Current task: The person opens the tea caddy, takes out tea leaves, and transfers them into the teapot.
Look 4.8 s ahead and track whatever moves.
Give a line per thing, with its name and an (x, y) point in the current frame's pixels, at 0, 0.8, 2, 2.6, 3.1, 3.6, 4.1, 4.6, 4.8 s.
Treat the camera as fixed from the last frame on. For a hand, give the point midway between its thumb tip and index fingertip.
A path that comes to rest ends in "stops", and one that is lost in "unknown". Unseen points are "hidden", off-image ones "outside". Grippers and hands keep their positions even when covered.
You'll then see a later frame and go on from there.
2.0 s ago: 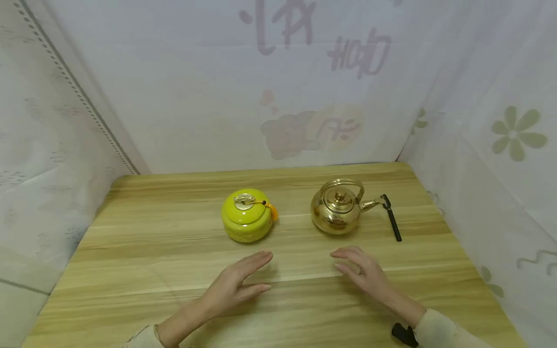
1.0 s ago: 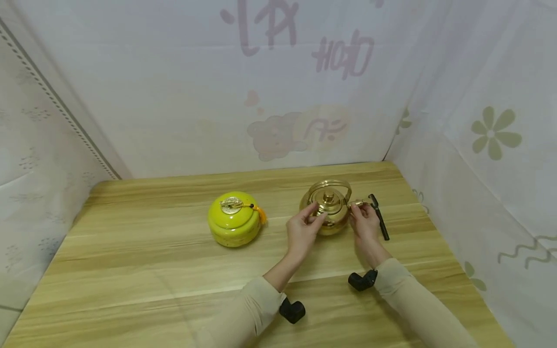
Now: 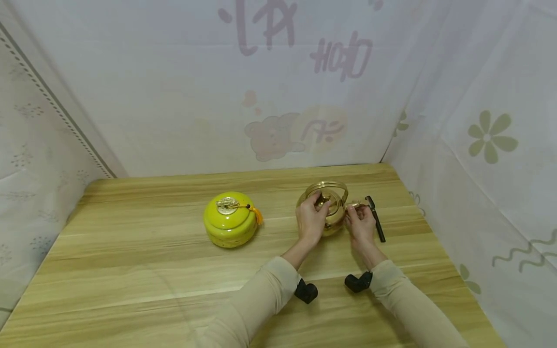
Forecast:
gold teapot lid: (327, 201) (327, 200) (326, 200) (321, 226) (314, 251) (308, 260) (308, 261) (306, 267) (293, 272)
left hand: (320, 196) (320, 194) (319, 195) (311, 222) (307, 249) (302, 258) (302, 261) (298, 260) (285, 256)
right hand: (345, 204) (345, 205) (344, 204) (344, 204) (344, 204) (345, 204) (345, 204) (346, 207) (354, 213)

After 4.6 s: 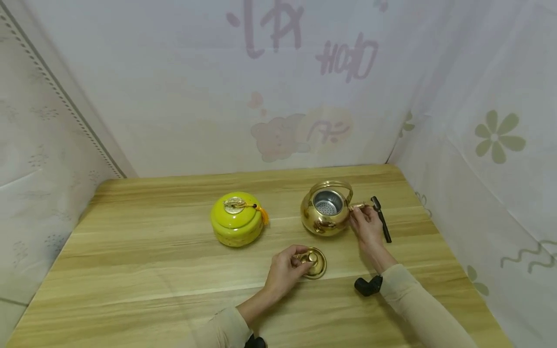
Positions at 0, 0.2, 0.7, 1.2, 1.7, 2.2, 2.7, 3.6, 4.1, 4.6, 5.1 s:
gold teapot lid: (313, 263) (297, 268) stops
left hand: (304, 259) (291, 255) (250, 244) (220, 223) (216, 211) (221, 204) stops
right hand: (351, 207) (360, 213) (355, 217) (305, 218) (274, 218) (253, 213) (246, 213) stops

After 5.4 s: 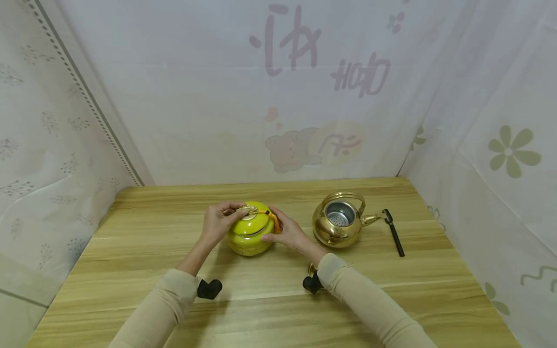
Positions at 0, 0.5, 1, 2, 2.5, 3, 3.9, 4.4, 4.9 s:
yellow tea caddy lid with tassel: (249, 217) (246, 209) (242, 208) (187, 228) (186, 242) (188, 247) stops
left hand: (239, 208) (235, 203) (229, 201) (170, 222) (170, 236) (173, 242) (178, 233) (215, 225) (225, 224)
right hand: (258, 222) (257, 222) (258, 222) (258, 222) (259, 222) (259, 221) (264, 221) (328, 230) (394, 240)

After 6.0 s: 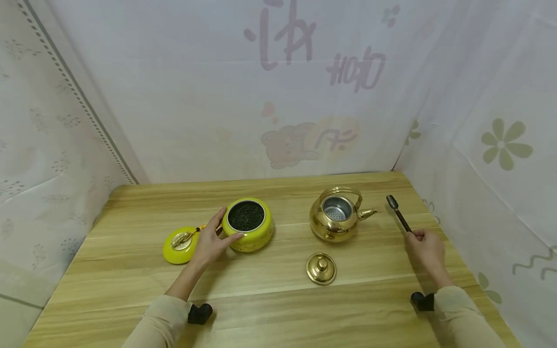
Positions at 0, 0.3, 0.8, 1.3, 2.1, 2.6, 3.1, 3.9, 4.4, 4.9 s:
black tea scoop: (400, 216) (405, 195) (325, 186) (274, 213) (267, 212) (265, 216) (264, 219) (266, 216) (272, 210) (300, 206)
right hand: (406, 236) (408, 215) (339, 204) (283, 213) (269, 206) (265, 214) (261, 217) (273, 214) (285, 209) (317, 206)

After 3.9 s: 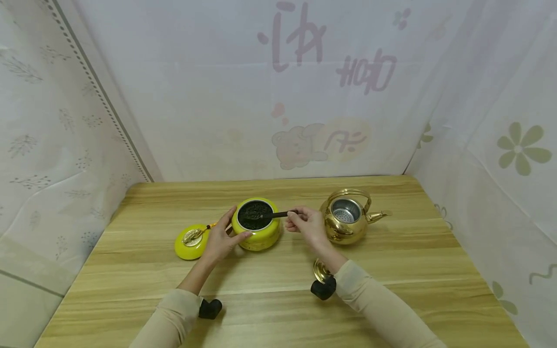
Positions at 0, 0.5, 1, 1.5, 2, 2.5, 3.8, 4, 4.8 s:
black tea scoop: (274, 216) (280, 209) (307, 206) (353, 208) (374, 213) (370, 211) (367, 212) (355, 211) (285, 212)
left hand: (234, 221) (235, 220) (233, 215) (283, 215) (313, 218) (322, 216) (321, 218) (317, 221) (228, 224)
right hand: (282, 214) (293, 208) (325, 207) (373, 213) (392, 217) (384, 213) (382, 213) (369, 213) (292, 208)

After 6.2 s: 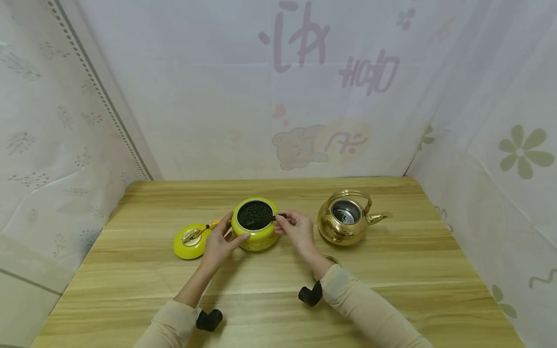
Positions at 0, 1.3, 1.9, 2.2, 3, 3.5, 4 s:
black tea scoop: (273, 218) (281, 208) (325, 207) (359, 210) (373, 213) (369, 213) (363, 212)
left hand: (232, 224) (232, 224) (264, 215) (299, 217) (324, 215) (328, 215) (329, 216)
right hand: (269, 217) (294, 208) (346, 209) (380, 214) (390, 216) (383, 214) (373, 214)

